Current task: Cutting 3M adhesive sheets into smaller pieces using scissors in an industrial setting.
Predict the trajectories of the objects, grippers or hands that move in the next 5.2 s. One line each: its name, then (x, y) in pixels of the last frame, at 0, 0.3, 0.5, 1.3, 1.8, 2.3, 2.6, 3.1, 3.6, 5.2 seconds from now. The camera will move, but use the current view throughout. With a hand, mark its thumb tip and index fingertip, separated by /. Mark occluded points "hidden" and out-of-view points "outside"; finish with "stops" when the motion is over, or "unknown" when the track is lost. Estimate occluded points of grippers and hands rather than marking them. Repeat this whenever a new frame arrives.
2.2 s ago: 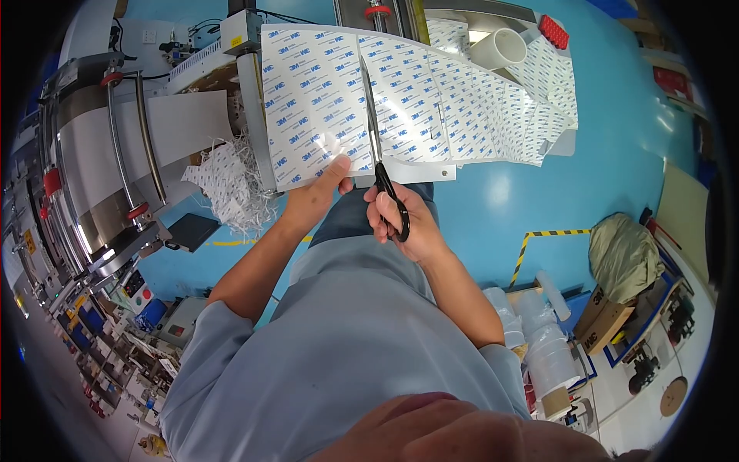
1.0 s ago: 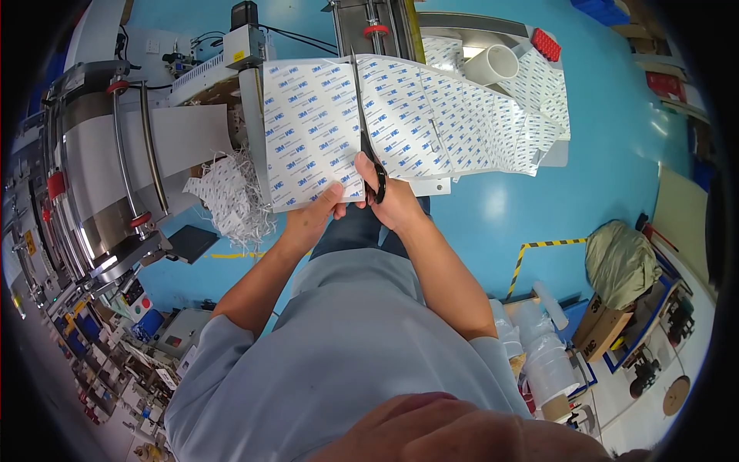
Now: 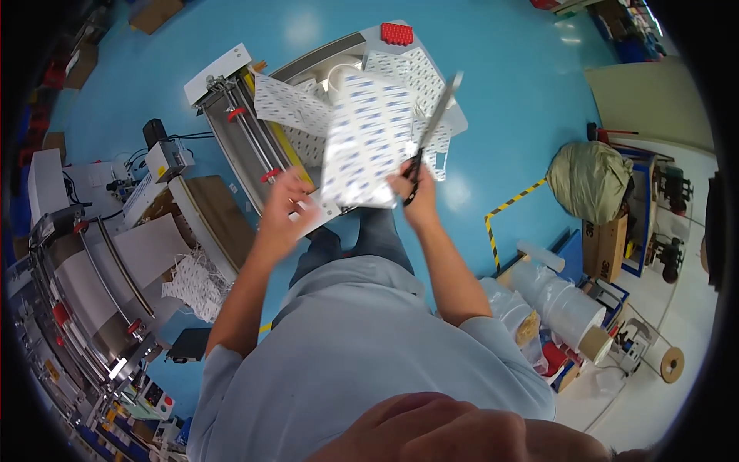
black-handled scissors: (426, 139) (459, 93) (441, 100) (456, 178) (365, 215) (318, 277) (300, 276) (287, 272) (276, 266) (227, 233)
long 3M adhesive strip: (303, 110) (354, 118) (353, 119) (272, 135) (249, 189) (237, 202) (238, 205) (238, 205) (237, 207) (243, 190)
small 3M adhesive sheet: (367, 141) (419, 84) (424, 90) stops
left hand: (313, 204)/(296, 173) (290, 122)/(282, 134) (297, 123)/(298, 131) (184, 233)/(181, 219) (239, 250)/(239, 246) (241, 249)/(243, 243) (243, 251)/(243, 244) (246, 251)/(245, 246) (245, 253)/(248, 250) (253, 258)/(250, 252)
right hand: (390, 178)/(403, 170) (432, 111)/(439, 111) (430, 118)/(433, 123) (437, 196)/(438, 198) (376, 260)/(377, 251) (339, 312)/(343, 304) (317, 310)/(322, 304) (302, 304)/(309, 302) (291, 293)/(298, 296) (235, 245)/(246, 255)

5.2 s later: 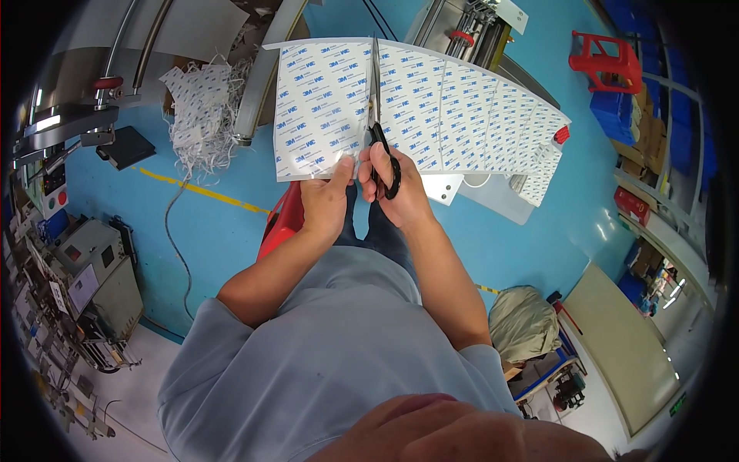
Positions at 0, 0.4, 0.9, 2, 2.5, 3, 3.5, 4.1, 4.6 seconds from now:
black-handled scissors: (376, 119) (385, 96) (525, 193) (503, 240) (443, 230) (443, 213) stops
long 3M adhesive strip: (445, 113) (479, 118) (479, 118) (487, 128) (484, 126) stops
small 3M adhesive sheet: (323, 110) (320, 121) (465, 162) (547, 173) stops
left hand: (348, 162)/(345, 150) (343, 174)/(338, 164) (424, 222)/(425, 193) (397, 129)/(387, 119) (396, 136)/(382, 128) (394, 141)/(381, 132) (392, 141)/(379, 132) (390, 142)/(377, 133) (400, 152)/(380, 131)
right hand: (378, 142)/(361, 159) (384, 116)/(370, 135) (480, 219)/(491, 209) (509, 270)/(487, 264) (450, 273)/(430, 267) (450, 257)/(430, 255) (448, 257)/(434, 256) stops

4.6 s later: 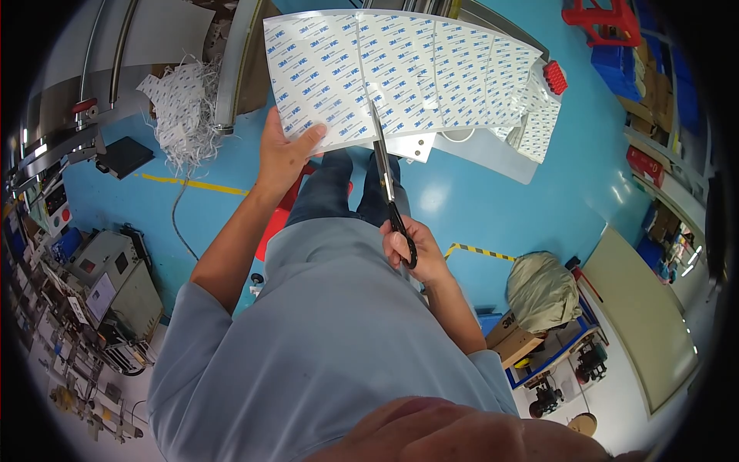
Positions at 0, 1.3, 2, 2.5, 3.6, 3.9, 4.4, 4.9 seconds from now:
black-handled scissors: (387, 187) (383, 139) (379, 136) hidden (389, 147) (393, 149) (396, 149) (402, 146)
small 3M adhesive sheet: hidden (327, 75) (326, 81) (309, 92) (311, 100) (311, 104) (312, 107) (311, 111)
left hand: (322, 124)/(304, 107) (326, 132)/(307, 106) (326, 136)/(305, 112) (286, 60)/(267, 46) (307, 42)/(309, 44) (304, 46)/(307, 48) stops
right hand: (390, 234)/(386, 235) (386, 178)/(379, 184) (378, 158)/(369, 166) unknown

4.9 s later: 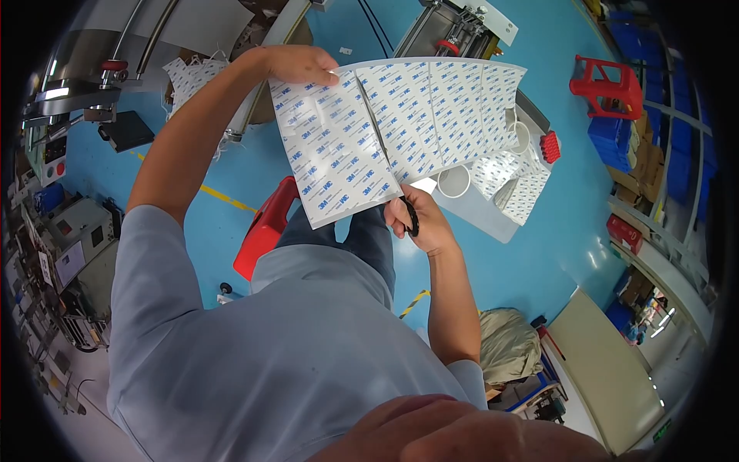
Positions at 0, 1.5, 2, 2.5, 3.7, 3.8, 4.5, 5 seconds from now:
black-handled scissors: (402, 194) (384, 150) (380, 148) (430, 179) (452, 248) (436, 253) (404, 260) (391, 247)
long 3M adhesive strip: (404, 125) (408, 114) (441, 100) (441, 100) (436, 107) (431, 112) (408, 126) (398, 136)
small 3M adhesive sheet: (335, 148) (328, 144) (321, 148) (364, 203) (531, 197) stops
left hand: (335, 83)/(334, 87) (330, 82)/(325, 85) (327, 86)/(321, 89) (374, 126)/(371, 130) (371, 101)/(357, 92) (374, 114)/(365, 101) (344, 139)/(335, 120) (334, 152)/(323, 131)
right hand: (389, 199)/(384, 205) (389, 187)/(388, 198) (385, 184)/(384, 193) (406, 236)/(416, 225) (442, 293)/(431, 274) (436, 305)/(417, 282) (408, 304)/(397, 298) (396, 293)/(380, 287)

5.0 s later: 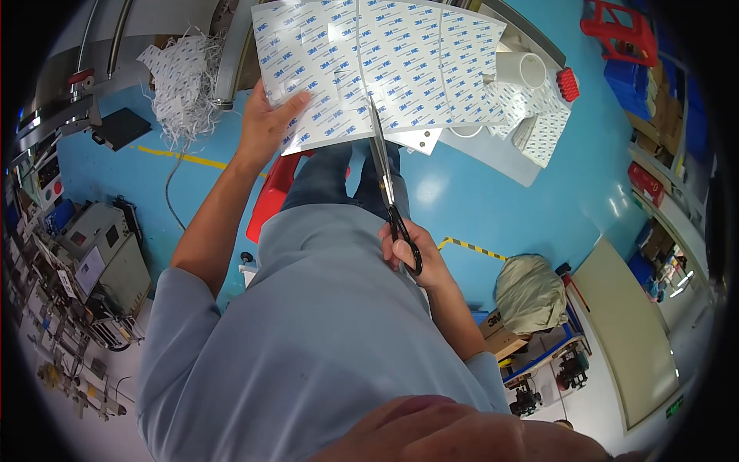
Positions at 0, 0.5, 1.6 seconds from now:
left hand: (308, 95)/(296, 76) (306, 96)/(294, 77) (313, 114)/(294, 84)

